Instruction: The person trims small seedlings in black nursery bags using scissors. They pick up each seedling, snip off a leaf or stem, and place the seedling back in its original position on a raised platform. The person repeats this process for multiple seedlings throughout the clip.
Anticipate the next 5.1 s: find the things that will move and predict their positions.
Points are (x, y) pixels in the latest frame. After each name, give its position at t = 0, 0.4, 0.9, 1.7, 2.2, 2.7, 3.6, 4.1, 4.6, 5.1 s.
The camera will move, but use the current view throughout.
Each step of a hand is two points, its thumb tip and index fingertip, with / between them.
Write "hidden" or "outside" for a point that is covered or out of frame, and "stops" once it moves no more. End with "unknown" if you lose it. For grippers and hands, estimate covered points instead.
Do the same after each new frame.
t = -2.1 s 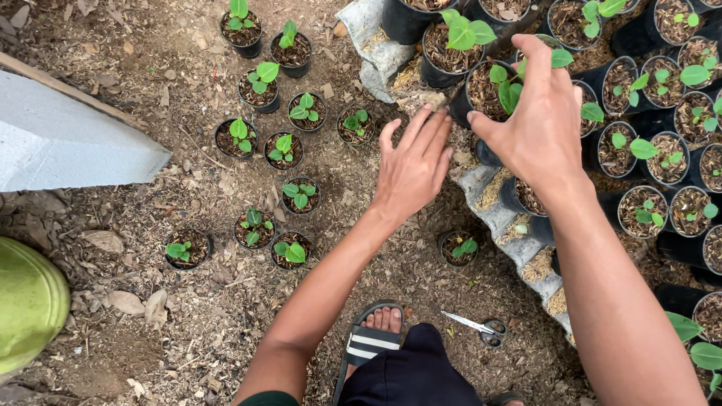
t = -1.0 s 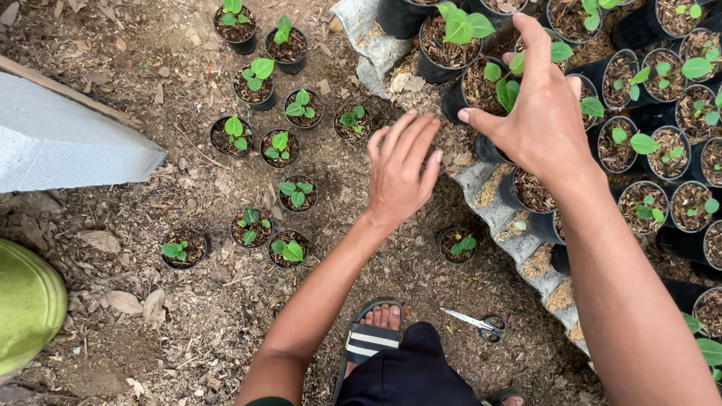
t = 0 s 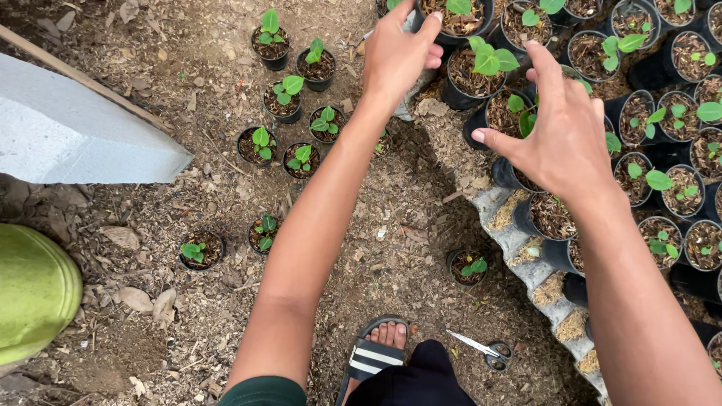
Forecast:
black pot with broad dark-green seedling: (453, 17) (446, 16) (414, 98) (406, 269) stops
small black pot with tiny seedling: (467, 267) (467, 267) (467, 267) (467, 267) (470, 273) (433, 321) stops
left hand: (438, 14)/outside outside (364, 122)/(358, 81) (379, 281)/(380, 257) (382, 280)/(375, 259) (384, 308)/(384, 308) (366, 305)/(371, 300) (381, 304)/(384, 299) (382, 304)/(386, 299) (455, 312)/(462, 306)
right hand: (478, 142)/(537, 41) (484, 145)/(542, 44) (496, 166)/(505, 155) (477, 334)/(487, 327) (444, 282)/(489, 261) (416, 339)/(444, 301) (415, 208)/(426, 184) (474, 274)/(480, 283) (492, 314)/(510, 309) (494, 289)/(520, 292)

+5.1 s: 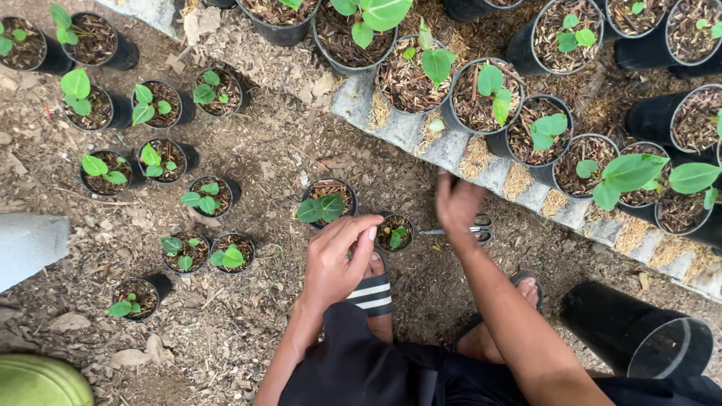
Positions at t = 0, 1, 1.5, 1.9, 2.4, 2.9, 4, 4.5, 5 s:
handful of dry brown leaves: hidden hidden (457, 223) (447, 219) (411, 189) (309, 186) (197, 74) outside outside
left hand: (372, 229)/(377, 219) (395, 208)/(399, 188) (252, 159)/(253, 137) (190, 139)/(189, 115) (371, 162)/(393, 148) (247, 166)/(257, 144) (169, 109)/(150, 66) (129, 94)/(149, 96) (113, 28)/(148, 46)
right hand: (438, 165)/(471, 150) (448, 176)/(451, 166) (458, 227)/(451, 214) (434, 230)/(425, 214) (400, 199)/(390, 185) (298, 191)/(284, 182) (142, 53)/(130, 38) outside outside

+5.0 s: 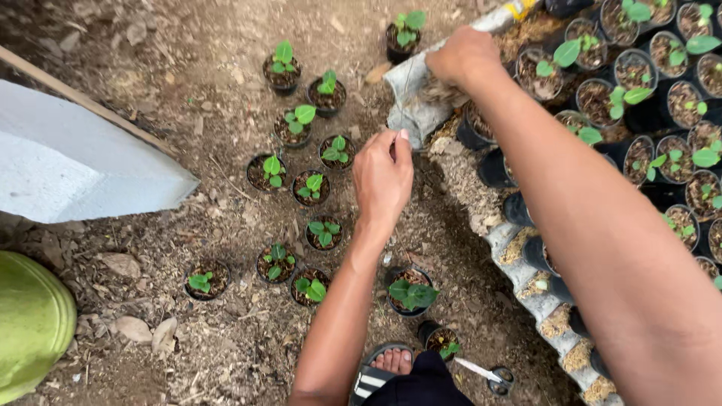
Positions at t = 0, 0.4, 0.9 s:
handful of dry brown leaves: (443, 90) (443, 84) (466, 54)
left hand: (401, 131)/(401, 146) (395, 144)/(397, 157) (382, 172)/(386, 182)
right hand: (418, 47)/(449, 48) (440, 51)/(450, 48) (460, 29)/(455, 23)

